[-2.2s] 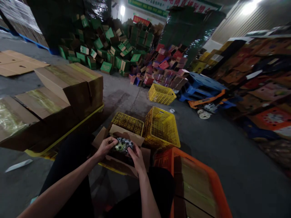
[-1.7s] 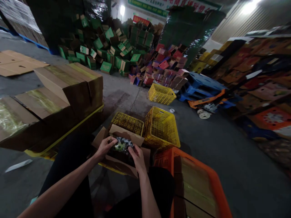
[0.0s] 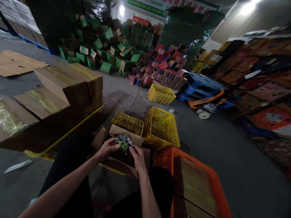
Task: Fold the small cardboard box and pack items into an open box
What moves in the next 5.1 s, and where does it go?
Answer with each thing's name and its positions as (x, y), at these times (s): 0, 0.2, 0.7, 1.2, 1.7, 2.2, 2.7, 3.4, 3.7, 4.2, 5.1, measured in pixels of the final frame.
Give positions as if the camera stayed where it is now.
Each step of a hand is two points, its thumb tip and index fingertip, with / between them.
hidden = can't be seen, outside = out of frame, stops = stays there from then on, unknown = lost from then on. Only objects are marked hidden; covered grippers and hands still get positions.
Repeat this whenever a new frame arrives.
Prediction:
left hand: (120, 145)/(121, 141) (120, 146)/(121, 142) (122, 149)/(125, 143) (122, 149)/(124, 146) (122, 151)/(124, 142) (121, 149)/(122, 140) (119, 140)/(122, 138) (118, 140)/(122, 138) (120, 143)/(122, 138) (120, 144)/(122, 138) (121, 149)/(124, 139)

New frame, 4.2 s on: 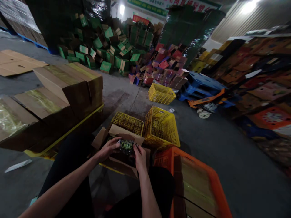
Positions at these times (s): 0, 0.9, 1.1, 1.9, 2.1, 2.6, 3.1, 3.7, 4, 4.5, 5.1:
plastic-wrapped dark and green packet: (127, 147) (127, 146) (126, 146) (123, 141) (123, 141) (125, 144) stops
left hand: (120, 143)/(122, 138) (121, 148)/(124, 139) (122, 149)/(125, 142) (119, 142)/(121, 139) (119, 142)/(121, 139) (120, 141)/(122, 138) (121, 146)/(120, 133) (118, 140)/(118, 136) (118, 140)/(118, 138) (118, 139)/(121, 140) (121, 144)/(122, 143)
right hand: (135, 145)/(132, 145) (133, 146)/(133, 143) (132, 146)/(131, 143) (136, 143)/(129, 146) (130, 147)/(130, 141) (131, 146)/(129, 146) (131, 146)/(129, 146) (132, 145)/(131, 141) (127, 149)/(130, 139) (130, 147)/(130, 141) (135, 145)/(132, 140)

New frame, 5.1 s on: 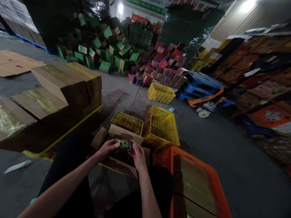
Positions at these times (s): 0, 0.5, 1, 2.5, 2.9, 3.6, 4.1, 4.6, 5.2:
plastic-wrapped dark and green packet: (124, 145) (124, 147) (123, 149) (123, 147) (125, 147) (123, 148) (119, 153) (123, 148) (123, 150)
left hand: (120, 143)/(121, 142) (119, 141)/(120, 146) (120, 142)/(124, 146) (117, 139)/(121, 141) (120, 147)/(123, 140) (120, 143)/(122, 141) (120, 143)/(121, 143) (120, 146)/(121, 142) (115, 138)/(115, 134)
right hand: (134, 144)/(131, 140) (131, 144)/(130, 142) (129, 146)/(127, 143) (129, 147)/(132, 137) (130, 146)/(129, 141) (129, 146)/(126, 142) (124, 151)/(124, 143) (129, 148)/(129, 143) (131, 147)/(131, 145)

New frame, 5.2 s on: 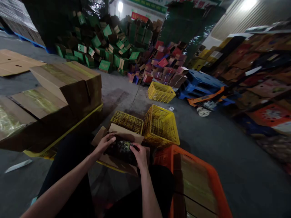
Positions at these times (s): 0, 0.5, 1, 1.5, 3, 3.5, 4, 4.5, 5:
plastic-wrapped dark and green packet: hidden hidden hidden (120, 137) (125, 144) (125, 143) (125, 144) (123, 145) (122, 142)
left hand: (116, 138)/(116, 134) (112, 144)/(115, 143) (112, 144)/(113, 144) (114, 138)/(115, 133) (121, 147)/(123, 140) (121, 147)/(123, 141) (121, 150)/(123, 141) (121, 150)/(124, 142) (120, 145)/(121, 140)
right hand: (131, 146)/(131, 144) (128, 153)/(124, 151) (129, 150)/(127, 146) (124, 149)/(126, 141) (133, 146)/(132, 140) (133, 147)/(131, 142) (132, 148)/(129, 148) (131, 151)/(127, 150) (127, 148)/(128, 139)

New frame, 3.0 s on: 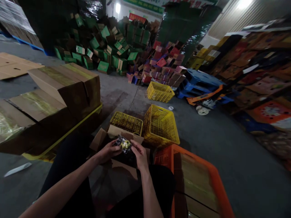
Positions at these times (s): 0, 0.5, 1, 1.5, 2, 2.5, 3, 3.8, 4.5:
right hand: (132, 147)/(131, 140) (133, 147)/(131, 142) (132, 149)/(129, 148) (131, 151)/(127, 150) (126, 149)/(128, 139) (128, 149)/(129, 139) (129, 148)/(129, 139) (132, 149)/(129, 147) (128, 148)/(127, 143)

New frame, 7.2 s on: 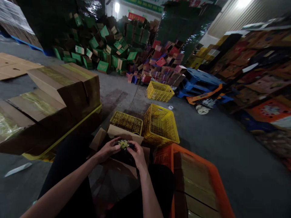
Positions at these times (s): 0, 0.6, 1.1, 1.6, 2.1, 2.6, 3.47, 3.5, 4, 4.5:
plastic-wrapped dark and green packet: hidden hidden hidden hidden hidden hidden (112, 145) (112, 145) (126, 142) (123, 148)
left hand: (119, 145)/(121, 138) (119, 145)/(120, 137) (119, 149)/(118, 133) (118, 143)/(120, 141) (119, 146)/(120, 140) (111, 142)/(115, 136) unknown
right hand: (128, 147)/(128, 142) (127, 149)/(128, 137) (126, 147)/(126, 141) (126, 148)/(127, 140) (126, 147)/(130, 137) (130, 149)/(134, 137) (129, 152)/(127, 151) (129, 152)/(128, 150) (125, 151)/(127, 140) (124, 152)/(122, 146)

